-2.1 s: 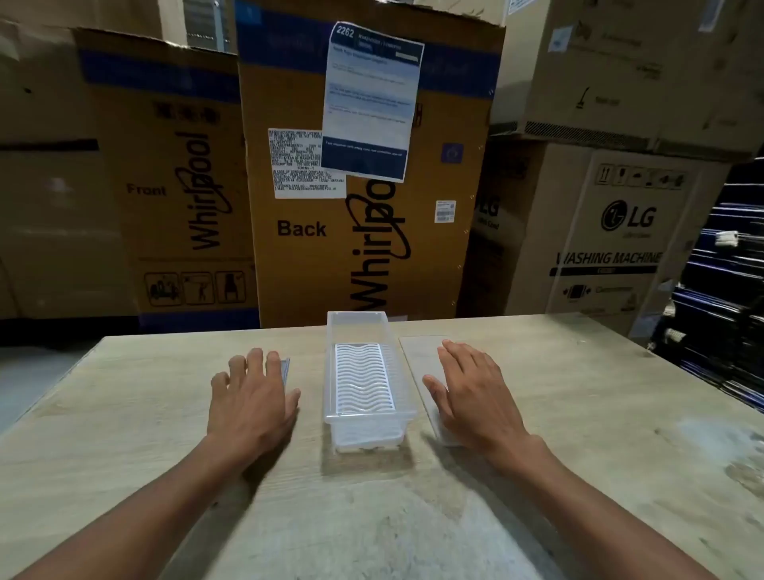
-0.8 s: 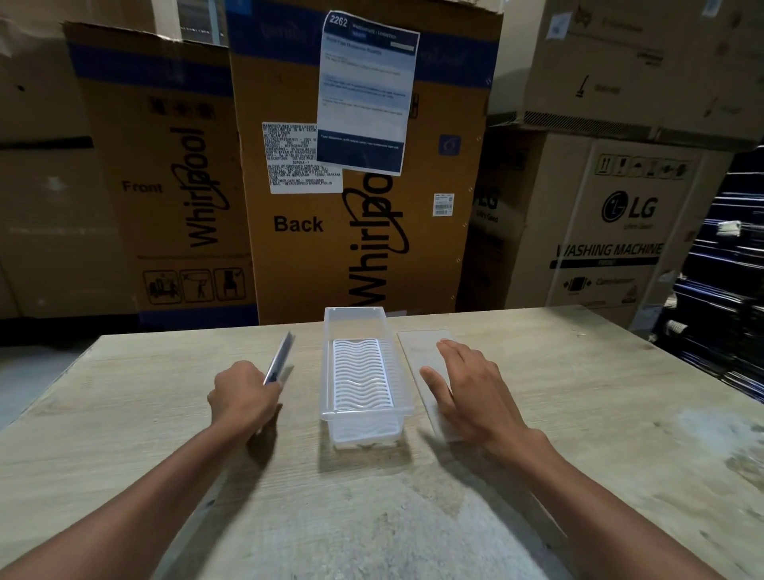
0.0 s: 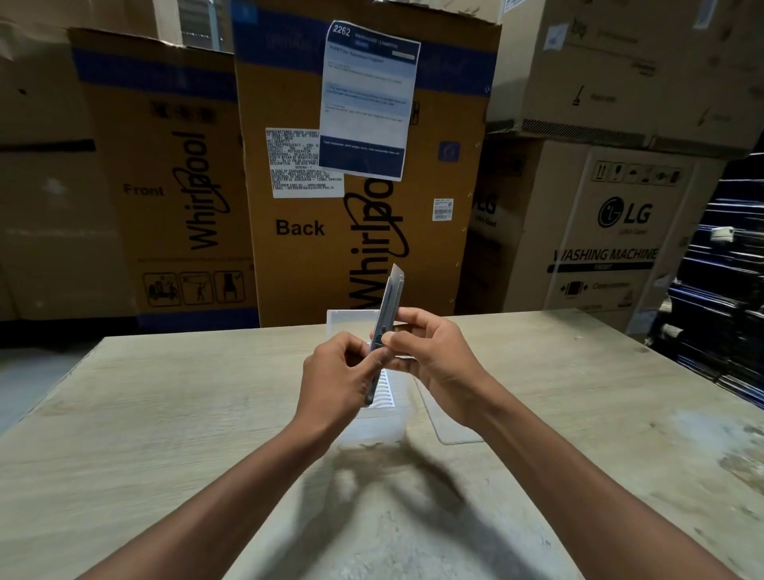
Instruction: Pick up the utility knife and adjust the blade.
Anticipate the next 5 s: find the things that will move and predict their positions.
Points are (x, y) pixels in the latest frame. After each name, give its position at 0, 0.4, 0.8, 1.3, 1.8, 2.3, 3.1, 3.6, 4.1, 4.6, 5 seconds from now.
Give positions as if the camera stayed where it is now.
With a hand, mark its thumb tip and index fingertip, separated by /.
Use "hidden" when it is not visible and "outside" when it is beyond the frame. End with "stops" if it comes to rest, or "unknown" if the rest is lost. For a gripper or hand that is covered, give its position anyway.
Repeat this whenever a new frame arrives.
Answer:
grey utility knife: (382, 334) (392, 336) (392, 335) (388, 333) (397, 327) (402, 320) (396, 317) (386, 315) (378, 317) (372, 312) (368, 310)
left hand: (389, 344)/(376, 356) (381, 360)/(386, 359) (385, 346)/(392, 353) (388, 339)/(391, 353) (396, 351)/(396, 355) (401, 345)/(400, 352) (393, 330)/(412, 311) (379, 294)/(410, 302) (371, 297)/(400, 289) (363, 295)/(389, 289) (361, 295)/(385, 289)
right hand: (386, 338)/(382, 319) (394, 337)/(389, 322) (396, 322)/(388, 319) (385, 329)/(394, 286) (396, 306)/(408, 256) (402, 289)/(418, 239) (402, 295)/(415, 244) (387, 314)/(402, 256) (375, 342)/(397, 278) (373, 360)/(399, 280) (362, 351)/(366, 319)

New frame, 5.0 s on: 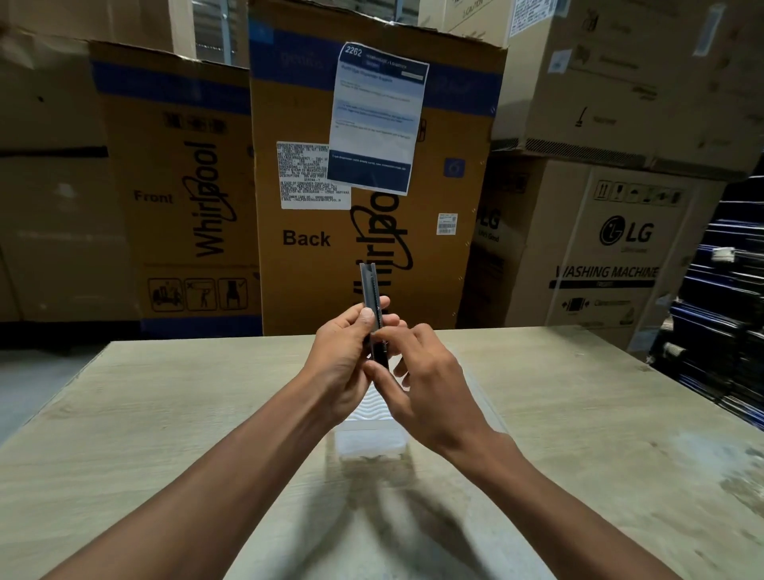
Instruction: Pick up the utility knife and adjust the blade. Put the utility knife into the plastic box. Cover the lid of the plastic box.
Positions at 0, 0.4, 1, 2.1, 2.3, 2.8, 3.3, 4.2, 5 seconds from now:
grey utility knife: (375, 323) (373, 328) (373, 332) (365, 411) (364, 411) (366, 388) stops
translucent plastic lid: (480, 402) (480, 402) (480, 402) (480, 402) (480, 402) (440, 390) (440, 353) (381, 345) (369, 365)
left hand: (368, 308)/(391, 303) (365, 320)/(386, 314) (355, 311)/(374, 315) (340, 355)/(316, 314) (338, 357)/(315, 314) (344, 360)/(323, 318) (342, 357)/(329, 331) (330, 358)/(343, 348) (334, 364)/(344, 361)
right hand: (367, 363)/(373, 332) (368, 362)/(373, 345) (372, 371)/(375, 349) (356, 394)/(357, 378) (359, 386)/(359, 377) (413, 401)/(432, 396) (445, 365)/(447, 362) (417, 348)/(405, 349) (393, 367)/(399, 373)

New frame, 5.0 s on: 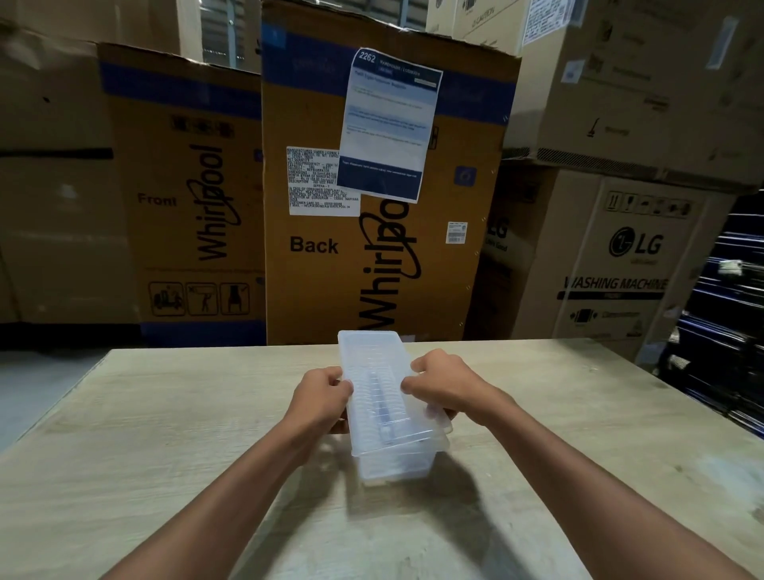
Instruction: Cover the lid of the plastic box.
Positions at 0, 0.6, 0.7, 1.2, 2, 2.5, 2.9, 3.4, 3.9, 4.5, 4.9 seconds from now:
left hand: (345, 379)/(355, 375) (343, 377)/(347, 361) (343, 374)/(349, 366) (371, 414)/(356, 364) (364, 378)/(358, 365) (357, 364)/(348, 351) (356, 353)/(350, 353) (361, 355)/(350, 347) (365, 354)/(353, 343) (364, 355)/(352, 344) (367, 349)/(357, 344)
right hand: (407, 383)/(413, 388) (407, 386)/(415, 366) (406, 382)/(416, 367) (415, 413)/(414, 365) (405, 380)/(405, 365) (394, 364)/(400, 364) (391, 357)/(394, 349) (385, 357)/(395, 348) (378, 351)/(393, 333) (379, 359)/(391, 347) (384, 382)/(392, 365)

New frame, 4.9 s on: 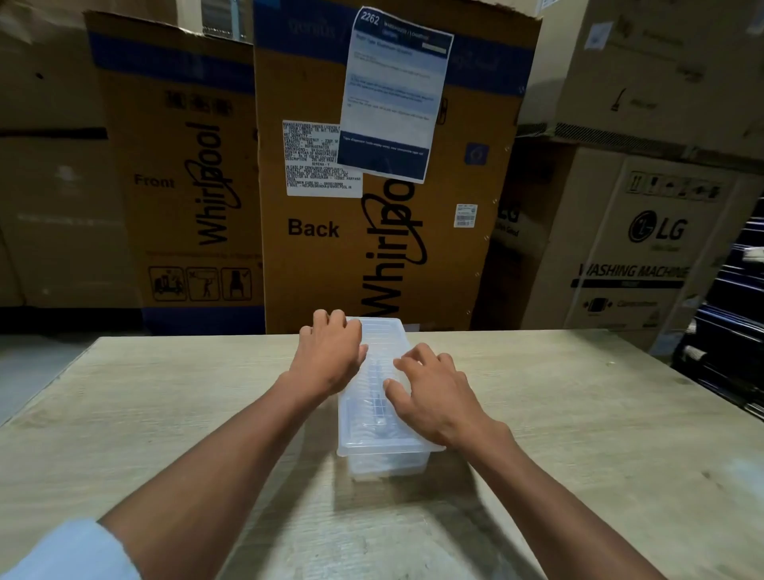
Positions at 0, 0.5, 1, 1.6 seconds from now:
left hand: (367, 340)/(357, 334) (381, 370)/(368, 352) (383, 376)/(364, 381) (392, 386)/(375, 373)
right hand: (384, 377)/(394, 358) (389, 374)/(395, 356) (395, 372)/(403, 360) (404, 368)/(404, 364)

